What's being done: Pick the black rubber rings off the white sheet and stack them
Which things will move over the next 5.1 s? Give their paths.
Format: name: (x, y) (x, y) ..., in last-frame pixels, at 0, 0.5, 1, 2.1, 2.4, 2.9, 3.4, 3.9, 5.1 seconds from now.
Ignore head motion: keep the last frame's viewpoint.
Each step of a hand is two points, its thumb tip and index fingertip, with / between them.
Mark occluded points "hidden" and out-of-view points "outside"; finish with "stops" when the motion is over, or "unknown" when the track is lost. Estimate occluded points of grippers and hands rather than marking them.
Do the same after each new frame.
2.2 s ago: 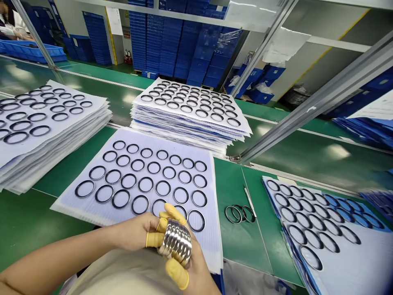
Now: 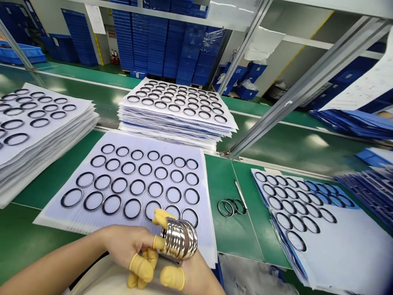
stack of shiny metal rings: (180, 239) (176, 242) (170, 226) (173, 240) (175, 238) (170, 230) (166, 231) (174, 246) (172, 233)
left hand: (150, 291)/(162, 281) (160, 247)/(159, 258) (165, 240)/(158, 246) (151, 275)/(168, 283) (163, 248)/(157, 270) (164, 244)/(153, 252) unknown

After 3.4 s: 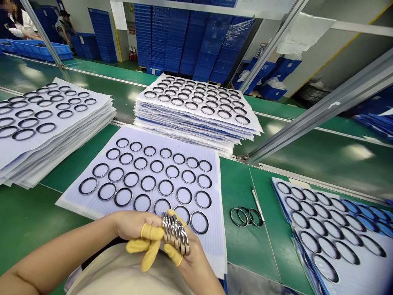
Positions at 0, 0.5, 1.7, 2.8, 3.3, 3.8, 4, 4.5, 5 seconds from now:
stack of shiny metal rings: (176, 233) (184, 250) (182, 236) (178, 235) (175, 230) (175, 229) (178, 227) (179, 249) (187, 244)
right hand: (163, 248)/(155, 234) outside/(166, 226) (173, 251)/(165, 224) (171, 248)/(165, 228) (181, 247)/(176, 208) (183, 242)/(171, 212) (178, 239)/(163, 229) (169, 285)/(156, 252) outside/(165, 238)

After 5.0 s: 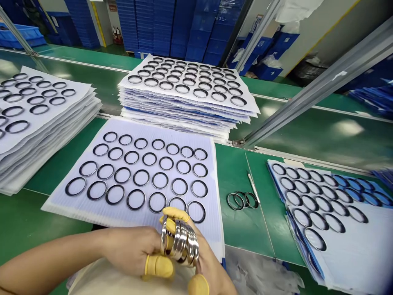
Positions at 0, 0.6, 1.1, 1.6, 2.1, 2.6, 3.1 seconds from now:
stack of shiny metal rings: (181, 242) (182, 245) (180, 240) (174, 233) (176, 227) (181, 237) (181, 238)
left hand: (173, 266)/(171, 286) (177, 270)/(180, 275) (175, 272)/(179, 263) (160, 256)/(158, 259) (166, 231)/(167, 257) (171, 230)/(187, 263) (174, 262)/(183, 251)
right hand: outside/(156, 239) (181, 281)/(178, 206) (175, 271)/(176, 206) (167, 252)/(154, 242) (164, 235)/(153, 227) outside/(165, 212) unknown

